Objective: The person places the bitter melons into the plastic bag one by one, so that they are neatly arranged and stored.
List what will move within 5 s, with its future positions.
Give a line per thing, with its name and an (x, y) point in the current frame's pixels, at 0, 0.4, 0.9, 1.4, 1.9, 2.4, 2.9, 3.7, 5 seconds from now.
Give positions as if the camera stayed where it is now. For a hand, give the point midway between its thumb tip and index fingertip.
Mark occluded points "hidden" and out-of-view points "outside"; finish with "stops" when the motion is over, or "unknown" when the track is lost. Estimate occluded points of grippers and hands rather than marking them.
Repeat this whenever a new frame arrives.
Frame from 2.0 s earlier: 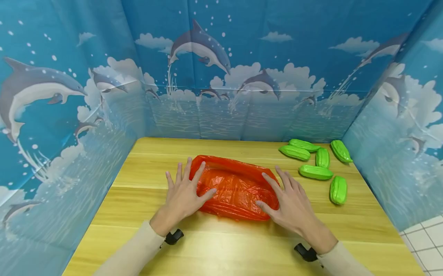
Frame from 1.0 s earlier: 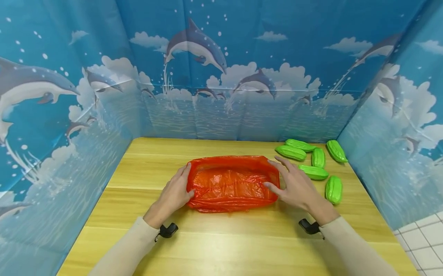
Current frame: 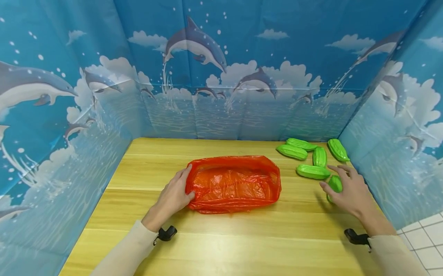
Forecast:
green bitter melon: (334, 187) (335, 189) (336, 190) (336, 190) (339, 187) (330, 182) (309, 178) (286, 173) (253, 173)
right hand: (331, 174) (340, 179) (341, 181) (343, 181) (347, 179) (336, 175) (312, 171) (290, 166) (256, 166)

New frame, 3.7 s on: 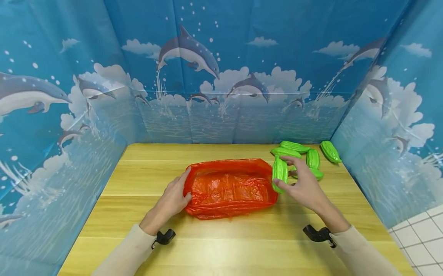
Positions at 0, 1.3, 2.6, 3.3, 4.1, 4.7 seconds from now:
green bitter melon: (280, 175) (248, 176) (224, 181) (209, 189) (204, 188) (204, 188)
right hand: (283, 168) (251, 169) (225, 174) (212, 181) (237, 173) (276, 161)

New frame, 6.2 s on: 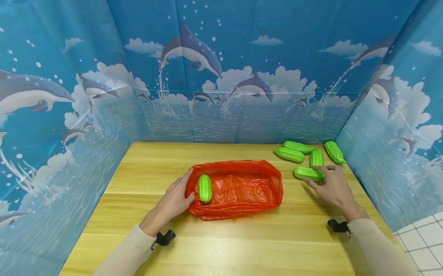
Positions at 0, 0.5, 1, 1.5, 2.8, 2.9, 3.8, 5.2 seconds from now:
green bitter melon: (309, 174) (311, 178) (312, 179) (315, 181) (312, 179) (311, 179) (303, 174) (272, 172)
right hand: (316, 173) (314, 175) (315, 177) (317, 176) (316, 172) (314, 172) (307, 168) (275, 166)

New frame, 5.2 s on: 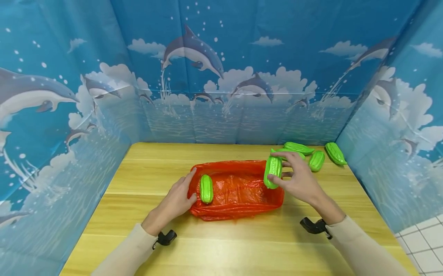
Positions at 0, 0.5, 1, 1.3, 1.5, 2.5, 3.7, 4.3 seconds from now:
green bitter melon: (273, 171) (264, 171) (257, 172) (251, 174) (249, 175) (232, 181) (224, 184) (221, 187)
right hand: (276, 165) (267, 166) (259, 167) (253, 168) (250, 169) (233, 176) (224, 179) (225, 183)

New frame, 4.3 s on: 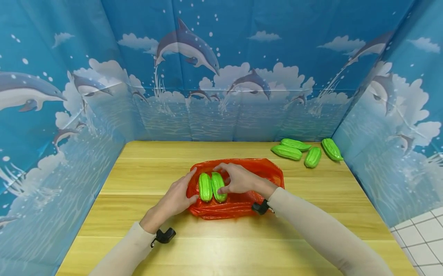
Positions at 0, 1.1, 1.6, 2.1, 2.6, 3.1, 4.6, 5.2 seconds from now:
right hand: (222, 182) (225, 180) (231, 175) (239, 168) (254, 154) (278, 145) (289, 148) (291, 152)

